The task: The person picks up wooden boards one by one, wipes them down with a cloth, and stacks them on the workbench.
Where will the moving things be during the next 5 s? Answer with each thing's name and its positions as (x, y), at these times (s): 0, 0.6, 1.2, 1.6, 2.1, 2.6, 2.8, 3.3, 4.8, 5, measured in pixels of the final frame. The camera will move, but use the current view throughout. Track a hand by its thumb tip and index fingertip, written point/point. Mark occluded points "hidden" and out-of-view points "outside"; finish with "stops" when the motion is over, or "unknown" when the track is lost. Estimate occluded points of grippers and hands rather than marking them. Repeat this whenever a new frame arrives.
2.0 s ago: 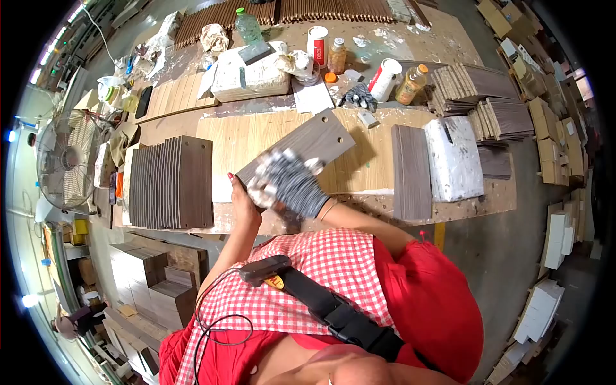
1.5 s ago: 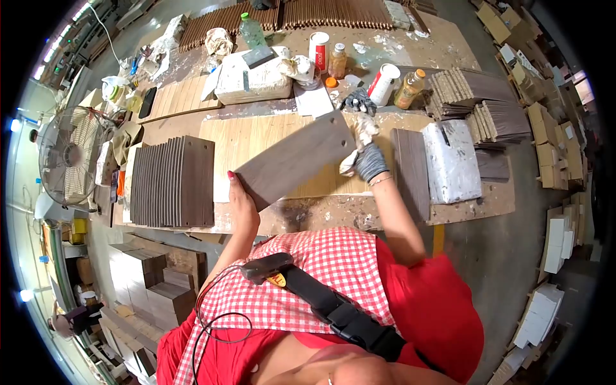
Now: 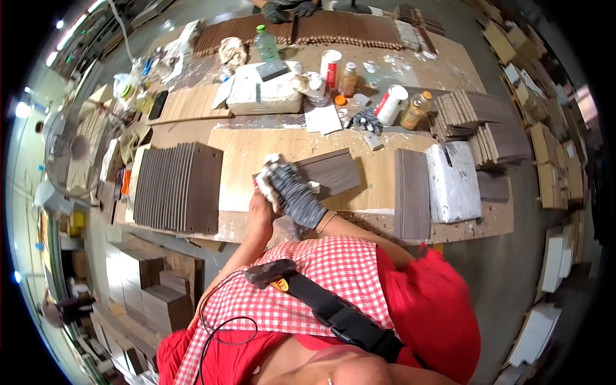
grey-brown wooden board: (313, 178) (296, 182) (297, 187) (300, 168) (398, 177) (414, 192) stops
grey-brown wooden board: (204, 188) (204, 188) (204, 188) (204, 188) (204, 188) (204, 188) (204, 188) (204, 188) (232, 180) (276, 179)
stained white cloth: (269, 181) (344, 141) (338, 155) (346, 198) (414, 193) (437, 189) (433, 181) (399, 182) (418, 182) (430, 159)
left hand: (258, 185)/(272, 185) (264, 188)/(263, 184) (269, 203)/(267, 197) (250, 184)/(259, 181) (283, 185)/(290, 184) (224, 175)/(226, 169) (203, 187)/(199, 178) (204, 212)/(192, 193) (212, 212)/(212, 210) (246, 209)/(244, 204)
right hand: (276, 191)/(271, 171) (338, 142)/(340, 130) (340, 156)/(336, 150) (353, 196)/(346, 188) (417, 189)/(410, 187) (434, 183)/(438, 180) (433, 167)/(442, 168) (401, 174)/(413, 183) (432, 201)/(424, 177) (424, 167)/(433, 157)

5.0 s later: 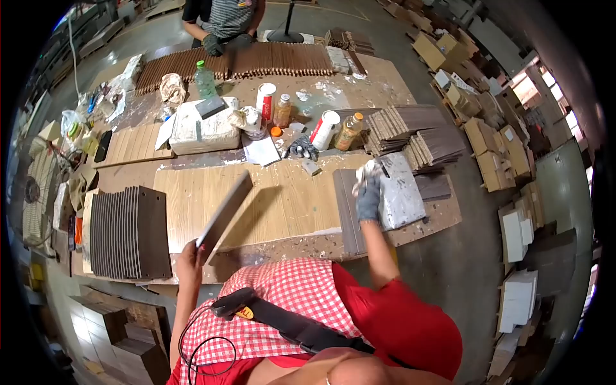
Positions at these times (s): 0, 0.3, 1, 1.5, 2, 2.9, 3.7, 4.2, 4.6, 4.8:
grey-brown wooden board: (224, 216) (248, 211) (249, 205) (249, 206) (249, 204) (245, 208) (249, 203) (253, 206) (229, 216) (225, 220)
stained white cloth: (367, 174) (365, 99) (351, 117) (355, 120) (395, 154) (354, 121) (195, 216) (204, 213) (268, 177) (295, 164)
amber bottle with orange cap: (348, 132) (348, 132) (346, 135) (348, 136) (386, 127) (348, 136) stops
left hand: (200, 249)/(198, 244) (224, 240)/(220, 232) (230, 231)/(219, 233) (233, 230)/(224, 228) (233, 230)/(225, 227) (224, 237)/(220, 230) (203, 228)/(202, 224) (200, 227)/(200, 222) (195, 232)/(194, 228) (186, 233)/(187, 228)
right hand: (362, 183)/(369, 173) (361, 104)/(365, 96) (351, 120)/(353, 119) (359, 118)/(362, 115) (395, 139)/(391, 134) (356, 119)/(361, 115) (203, 215)/(204, 203) (210, 217)/(211, 203) (272, 183)/(269, 180) (286, 167)/(282, 164)

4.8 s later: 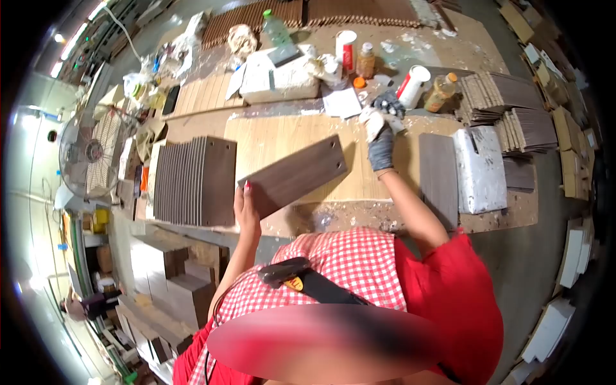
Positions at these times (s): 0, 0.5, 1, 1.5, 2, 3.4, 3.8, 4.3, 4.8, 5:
grey-brown wooden board: (294, 176) (319, 150) (311, 143) (295, 162) (330, 180) (339, 170) (334, 175) (327, 181) (341, 155) (334, 158)
stained white cloth: (377, 121) (288, 182) (287, 195) (391, 144) (387, 134) (286, 196) (386, 119) (359, 153) (331, 182) (402, 148)
left hand: (248, 188)/(251, 182) (268, 178)/(278, 173) (263, 173)/(276, 166) (252, 187)/(258, 178) (302, 220)/(314, 209) (291, 204)/(292, 195) (299, 200)/(297, 199) (301, 199)/(301, 187) (291, 186)/(295, 182) (289, 179)/(292, 174)
right hand: (368, 123)/(363, 120) (296, 192)/(289, 171) (290, 204)/(280, 182) (402, 125)/(395, 125) (393, 133)/(389, 126) (295, 194)/(284, 189) (392, 106)/(386, 104) (356, 157)/(352, 148) (347, 171)/(341, 159) (408, 154)/(406, 147)

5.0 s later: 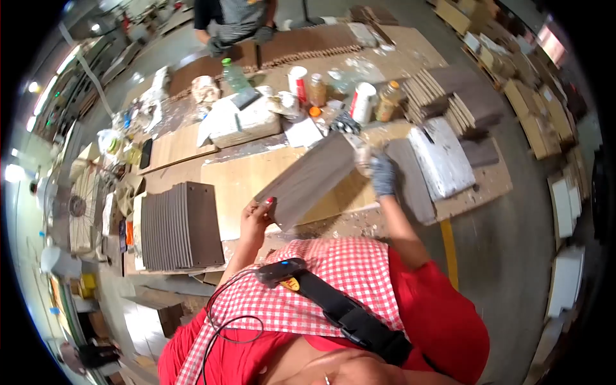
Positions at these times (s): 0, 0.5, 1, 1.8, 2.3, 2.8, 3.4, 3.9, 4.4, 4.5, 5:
grey-brown wooden board: (305, 181) (338, 187) (404, 174) stops
stained white cloth: (364, 158) (359, 208) (423, 154) (402, 162) (408, 167) (405, 160) (401, 161) (403, 161) (402, 161) (395, 165) (381, 173)
left hand: (268, 205)/(270, 200) (298, 221)/(301, 218) (187, 213)/(180, 207) (192, 231)/(181, 219) (191, 233)/(182, 221) (191, 233)/(182, 221) (192, 233)/(182, 220) (190, 229)/(171, 222) (193, 230)/(172, 224) (197, 231)/(173, 222) (197, 232)/(177, 218)
right hand: (370, 162)/(368, 156) (361, 194)/(357, 190) (424, 159)/(423, 157) (401, 159)/(404, 153) (401, 174)/(413, 159) (401, 165)/(407, 157) (395, 167)/(405, 157) (396, 169)/(407, 158) (397, 169)/(406, 158) (399, 164)/(401, 156) (391, 169)/(384, 171)

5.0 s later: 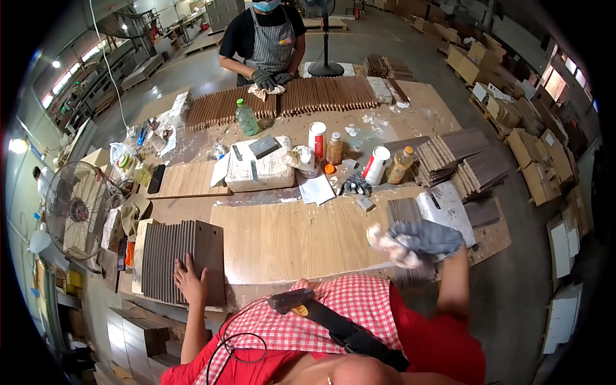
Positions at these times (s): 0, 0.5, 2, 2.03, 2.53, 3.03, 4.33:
grey-brown wooden board: (210, 262) (210, 262) (210, 262) (210, 262) (216, 251) (220, 255) (256, 257)
stained white cloth: (393, 246) (407, 219) (399, 148) (399, 148) (405, 149) (486, 161) (409, 153)
amber bottle with orange cap: (399, 166) (399, 166) (396, 169) (396, 169) (398, 169) (453, 146) (403, 176)
left hand: (204, 272)/(186, 256) (204, 271)/(186, 254) (212, 280)/(191, 258) (212, 280)/(191, 258) (216, 278)/(199, 261) (219, 289)/(211, 286) (235, 261)/(231, 261)
right hand: (402, 244)/(395, 245) (404, 225)/(407, 216) (401, 153)/(406, 143) (401, 152)/(407, 142) (406, 152)/(411, 147) (481, 159)/(482, 154) (412, 154)/(413, 151)

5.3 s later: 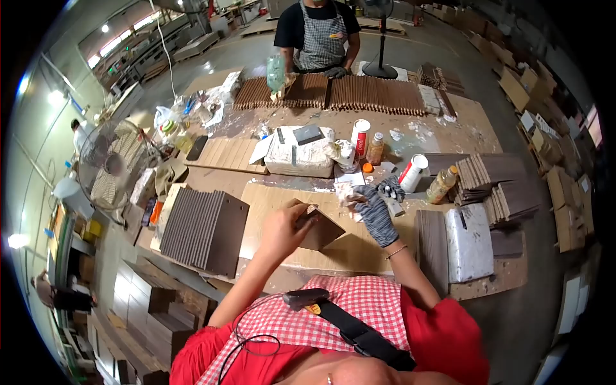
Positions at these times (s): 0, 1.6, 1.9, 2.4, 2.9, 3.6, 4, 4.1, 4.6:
grey-brown wooden board: (320, 230) (315, 236) stops
stained white cloth: (348, 198) (325, 222) (309, 207) (319, 217) (306, 206) (307, 210) (317, 212) (317, 213) (307, 210)
left hand: (316, 219)/(308, 212) (311, 221)/(294, 199) (308, 215)/(292, 193) (303, 216)/(292, 196) (310, 214)/(293, 189) (306, 216)/(285, 192) (314, 221)/(302, 197) (313, 220)/(303, 195) (309, 220)/(293, 194)
right hand: (354, 204)/(353, 193) (320, 232)/(322, 215) (312, 215)/(309, 210) (320, 226)/(319, 220) (309, 216)/(307, 207) (312, 210)/(307, 209) (321, 214)/(317, 214) (321, 215)/(317, 214) (309, 216)/(307, 213)

